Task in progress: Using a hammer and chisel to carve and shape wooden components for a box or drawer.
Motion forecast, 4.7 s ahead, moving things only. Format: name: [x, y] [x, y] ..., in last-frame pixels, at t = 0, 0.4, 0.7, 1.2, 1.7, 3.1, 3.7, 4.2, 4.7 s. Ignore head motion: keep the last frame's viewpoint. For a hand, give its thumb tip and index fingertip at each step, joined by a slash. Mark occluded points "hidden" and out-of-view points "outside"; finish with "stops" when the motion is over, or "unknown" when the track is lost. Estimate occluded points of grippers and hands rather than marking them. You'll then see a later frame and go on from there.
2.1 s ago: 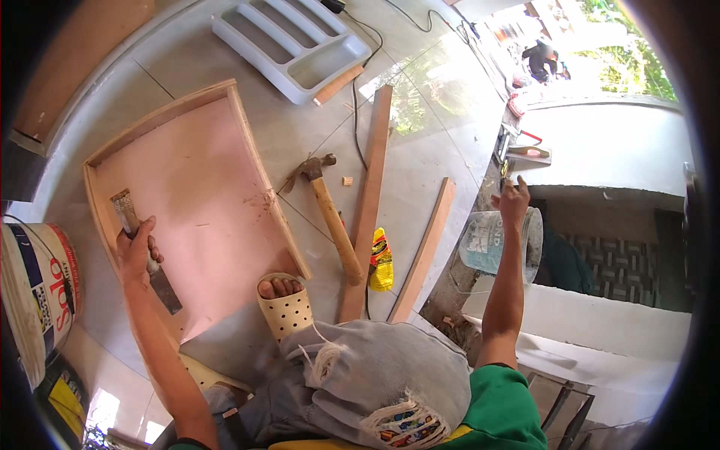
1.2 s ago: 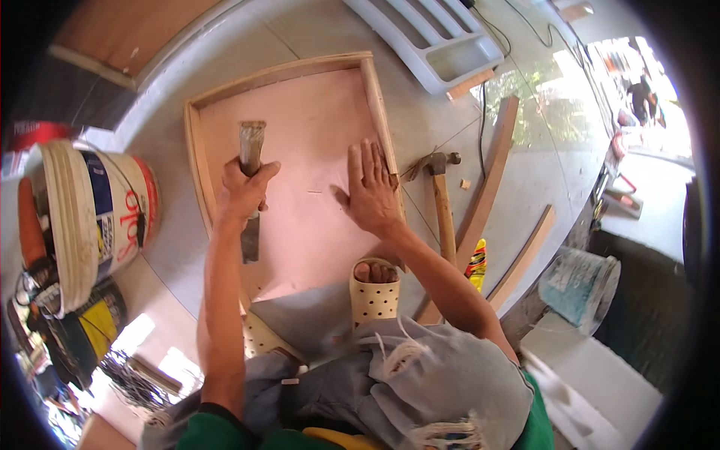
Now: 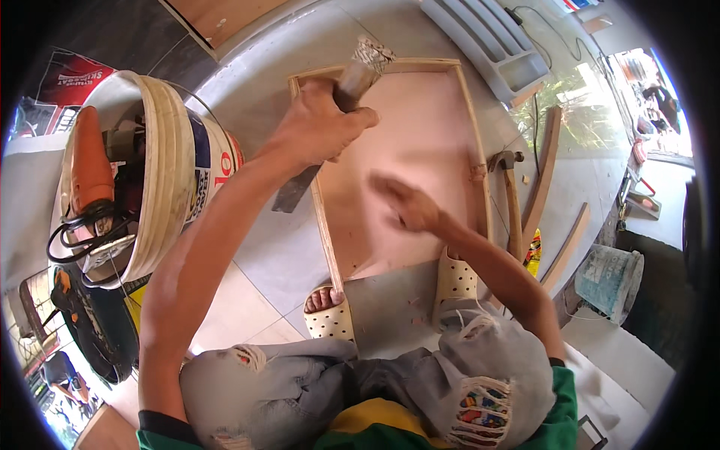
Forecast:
wood-handled chisel: [328, 126] [295, 141] [358, 125] [339, 180] [378, 199] [394, 245] [375, 244] [414, 284] [395, 245]
claw hammer: [513, 205] [513, 205] [513, 205] [513, 205] [513, 205] [513, 205] [517, 210] [540, 208] [543, 222]
left hand: [373, 116]/[346, 120] [328, 130]/[310, 134] [390, 124]/[372, 120] [371, 178]/[359, 171] [399, 181]/[389, 175] [407, 237]/[393, 223] [392, 232]/[390, 215] [443, 308]/[441, 272] [422, 268]/[421, 243]
right hand: [379, 219]/[369, 186] [383, 295]/[385, 284] [495, 301]/[495, 296] [513, 239]/[523, 226] [479, 204]/[486, 197] [472, 221]/[479, 226] [527, 213]/[539, 210] [533, 210]/[539, 211] [525, 219]/[524, 216]

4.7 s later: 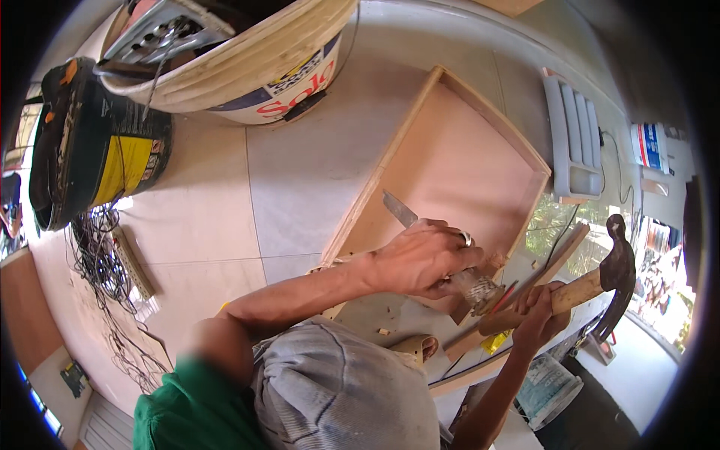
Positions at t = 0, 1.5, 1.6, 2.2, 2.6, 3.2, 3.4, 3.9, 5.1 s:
wood-handled chisel: [440, 250] [454, 219] [455, 219] [454, 216] [453, 214] [454, 214] [454, 212] [452, 211] [427, 200]
claw hammer: [559, 299] [548, 264] [548, 264] [548, 268] [543, 266] [543, 266] [542, 266] [540, 263] [525, 377]
left hand: [451, 284]/[467, 261] [486, 249]/[481, 231] [486, 249]/[480, 230] [483, 246]/[478, 216] [486, 242]/[476, 211] [483, 239]/[477, 209] [483, 240]/[477, 208] [480, 239]/[477, 204] [459, 217]/[450, 198]
right hand: [547, 289]/[546, 287] [536, 264]/[536, 262] [535, 263]/[535, 262] [531, 268]/[532, 268] [526, 269]/[530, 265] [526, 269]/[529, 266] [524, 269]/[529, 265] [522, 269]/[528, 265] [555, 376]/[573, 379]

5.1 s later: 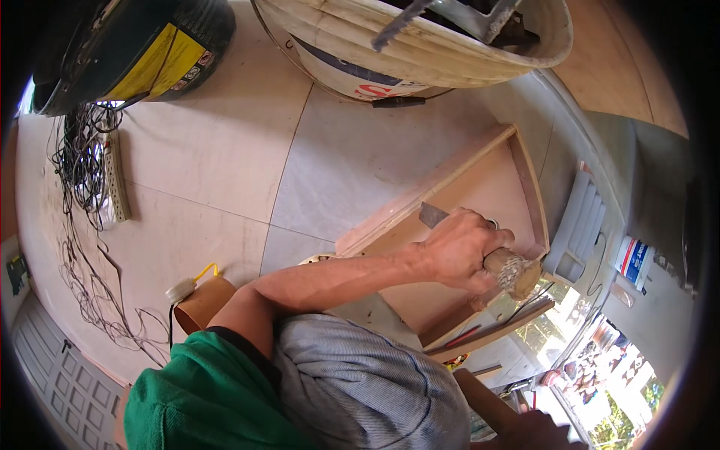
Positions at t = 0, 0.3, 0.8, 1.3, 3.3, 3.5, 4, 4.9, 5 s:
wood-handled chisel: [472, 245] [475, 248] [478, 247] [472, 247] [484, 209] [476, 200] [488, 219] [471, 203] [483, 216]
claw hammer: [497, 414] [576, 436] [563, 407] [556, 393] [537, 327] [565, 333] [539, 316] [619, 388] [567, 352]
left hand: [492, 271]/[493, 253] [489, 276]/[493, 257] [493, 276]/[496, 255] [488, 278]/[492, 253] [491, 233]/[486, 226] [479, 228]/[473, 221] [496, 246]/[479, 233] [477, 235]/[469, 225] [485, 240]/[482, 228]
right hand: [514, 419]/[526, 425] [516, 387]/[532, 382] [534, 385]/[542, 381] [493, 386]/[510, 351] [563, 322]/[541, 314] [568, 338]/[565, 321] [544, 318]/[544, 310] [621, 390]/[621, 355] [581, 349]/[577, 330]

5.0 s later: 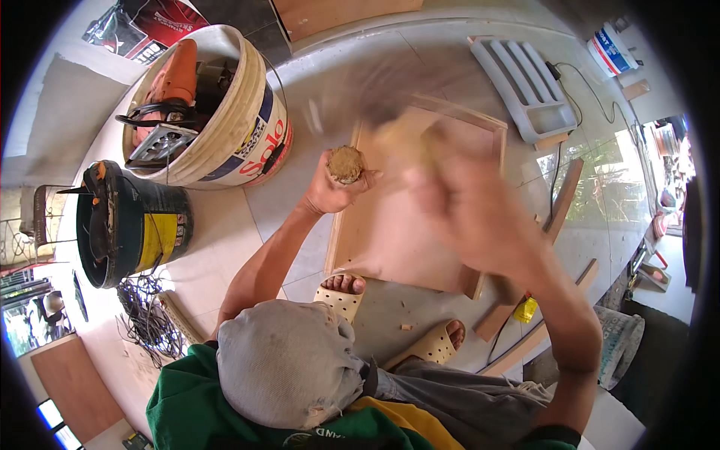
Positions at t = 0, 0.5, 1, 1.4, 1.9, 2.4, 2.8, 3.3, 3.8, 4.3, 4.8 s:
wood-handled chisel: [347, 168] [337, 171] [338, 176] [332, 174] [334, 176] [326, 186] [320, 186] [333, 185] [336, 202] [314, 162] [306, 172]
claw hammer: [433, 169] [422, 171] [408, 198] [423, 155] [397, 178] [384, 186] [378, 185] [427, 201] [425, 220] [429, 222] [431, 222]
left hand: [368, 178]/[358, 174] [365, 181]/[354, 177] [366, 182]/[358, 172] [355, 186]/[344, 186] [357, 188]/[355, 182] [351, 194]/[353, 176] [343, 188]/[346, 176] [326, 184]/[338, 159] [355, 213]/[348, 202] [323, 144]/[303, 147] [314, 174]/[291, 156]
right hand: [418, 149]/[428, 144] [399, 177]/[411, 158] [396, 186]/[414, 182] [400, 174]/[418, 171] [389, 181]/[415, 172] [370, 201]/[395, 190] [369, 197]/[395, 188] [419, 168]/[422, 187] [425, 193]/[421, 212] stops

